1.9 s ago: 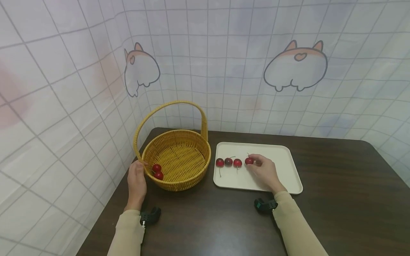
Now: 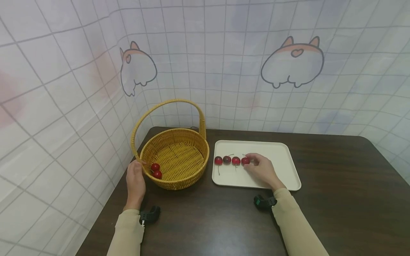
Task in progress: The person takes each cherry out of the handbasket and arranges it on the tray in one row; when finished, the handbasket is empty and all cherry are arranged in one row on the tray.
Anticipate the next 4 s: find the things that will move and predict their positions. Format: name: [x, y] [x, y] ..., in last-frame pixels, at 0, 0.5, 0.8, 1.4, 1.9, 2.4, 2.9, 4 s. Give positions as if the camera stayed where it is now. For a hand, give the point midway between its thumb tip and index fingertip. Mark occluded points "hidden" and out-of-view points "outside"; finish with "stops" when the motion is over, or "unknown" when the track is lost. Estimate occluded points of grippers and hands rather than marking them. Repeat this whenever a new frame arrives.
right hand: [244, 159] [248, 151] [236, 145] [186, 156] [166, 161] [162, 168] [160, 173] [161, 173]

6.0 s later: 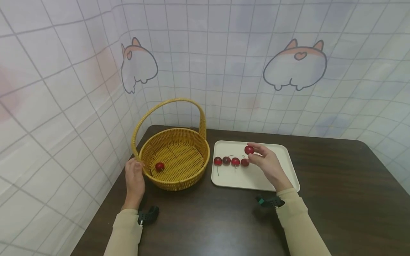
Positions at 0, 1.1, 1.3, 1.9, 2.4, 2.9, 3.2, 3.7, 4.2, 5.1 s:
red cherry: [249, 150] [259, 160] [258, 161] [255, 163] stops
right hand: [246, 149] [255, 158] [255, 158] [252, 160] [251, 160] [251, 161] [252, 161] [256, 155] [239, 150] [196, 156]

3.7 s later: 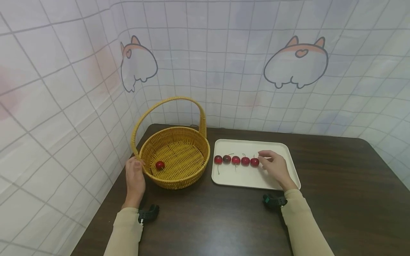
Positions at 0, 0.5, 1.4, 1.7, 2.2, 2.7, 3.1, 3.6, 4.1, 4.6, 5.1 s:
red cherry: [160, 165] [160, 165] [160, 165] [160, 165] [160, 165] [162, 168] [162, 170] [165, 164] [176, 156] [208, 153] [235, 158]
right hand: [256, 154] [239, 148] [196, 155] [181, 154] [165, 158] [160, 169] [161, 170] [163, 164] [174, 155] [205, 152] [233, 155]

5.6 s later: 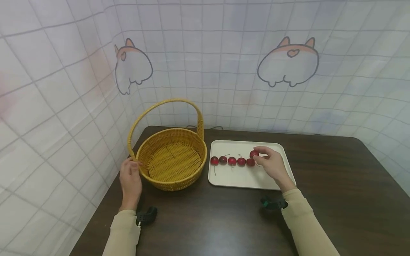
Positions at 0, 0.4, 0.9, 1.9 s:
red cherry: [254, 154] [266, 158] [266, 163] [264, 164]
right hand: [252, 152] [262, 154] [263, 159] [262, 160]

